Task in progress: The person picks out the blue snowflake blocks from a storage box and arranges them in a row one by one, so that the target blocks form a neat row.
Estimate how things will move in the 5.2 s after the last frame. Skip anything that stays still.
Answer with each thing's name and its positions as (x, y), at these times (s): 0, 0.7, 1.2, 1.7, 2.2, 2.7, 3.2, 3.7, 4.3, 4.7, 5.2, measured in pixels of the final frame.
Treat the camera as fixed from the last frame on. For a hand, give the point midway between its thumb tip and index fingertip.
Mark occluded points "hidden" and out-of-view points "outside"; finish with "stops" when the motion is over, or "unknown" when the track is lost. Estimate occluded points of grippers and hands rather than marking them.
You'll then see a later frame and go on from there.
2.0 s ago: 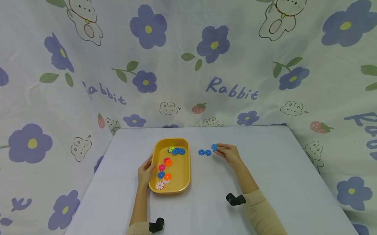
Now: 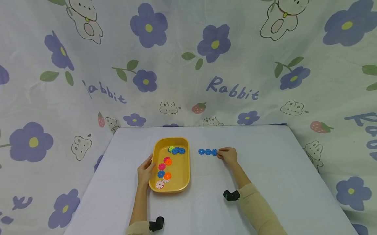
blue snowflake block: (176, 151) (176, 151) (176, 151) (176, 151) (176, 151) (176, 151) (173, 153) (170, 152) (161, 161) (158, 163) (157, 163)
right hand: (216, 152) (217, 150) (202, 145) (182, 142) (176, 141) (173, 143) (170, 148) (168, 154) (160, 162) (153, 165) (151, 167)

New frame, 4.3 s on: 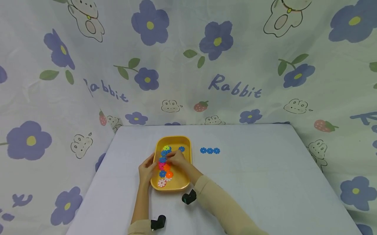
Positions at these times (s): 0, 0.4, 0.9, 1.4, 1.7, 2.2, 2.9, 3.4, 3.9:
blue snowflake block: (163, 160) (159, 162) (158, 162) (161, 161) (165, 157) (167, 155) (177, 151) (187, 148) (198, 146)
right hand: (161, 160) (155, 164) (153, 165) (158, 161) (163, 158) (166, 155) (176, 150) (186, 147) (198, 145)

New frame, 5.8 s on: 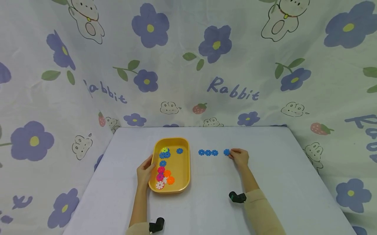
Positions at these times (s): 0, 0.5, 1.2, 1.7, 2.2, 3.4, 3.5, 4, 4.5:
right hand: (229, 152) (227, 152) (225, 152) (224, 152) (225, 151) (183, 147) (181, 148) (170, 151) (165, 156)

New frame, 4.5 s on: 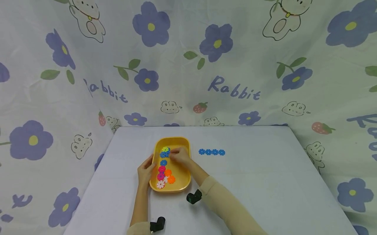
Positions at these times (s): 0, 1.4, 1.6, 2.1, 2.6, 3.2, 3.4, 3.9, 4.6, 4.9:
blue snowflake block: (164, 163) (162, 167) (160, 167) (157, 166) (157, 163) (163, 160) (166, 158) (171, 152) (187, 147) (196, 144)
right hand: (166, 155) (161, 166) (157, 168) (153, 166) (152, 166) (158, 163) (164, 158) (169, 151) (186, 146) (196, 144)

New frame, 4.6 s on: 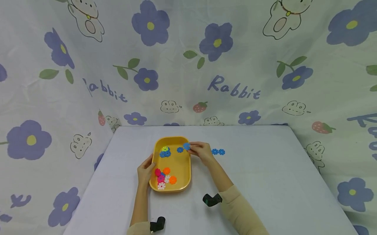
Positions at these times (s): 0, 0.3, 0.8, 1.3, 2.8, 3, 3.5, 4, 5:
blue snowflake block: (187, 146) (196, 144) (213, 143) (227, 145) (229, 153) stops
right hand: (186, 146) (196, 144) (214, 143) (228, 146) (230, 153) (230, 154) (231, 152) (230, 151) (190, 145)

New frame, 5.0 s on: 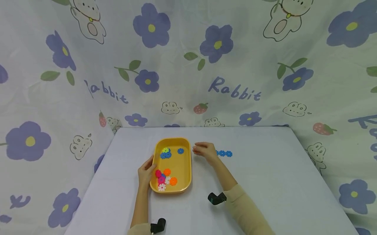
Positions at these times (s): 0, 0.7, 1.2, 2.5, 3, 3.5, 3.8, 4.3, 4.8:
blue snowflake block: (168, 155) (168, 155) (168, 155) (165, 155) (165, 155) (159, 156) (161, 160) (164, 158) (173, 150)
right hand: (191, 147) (169, 152) (166, 156) (161, 158) (167, 155) (154, 159) (153, 161) (162, 157) (171, 148)

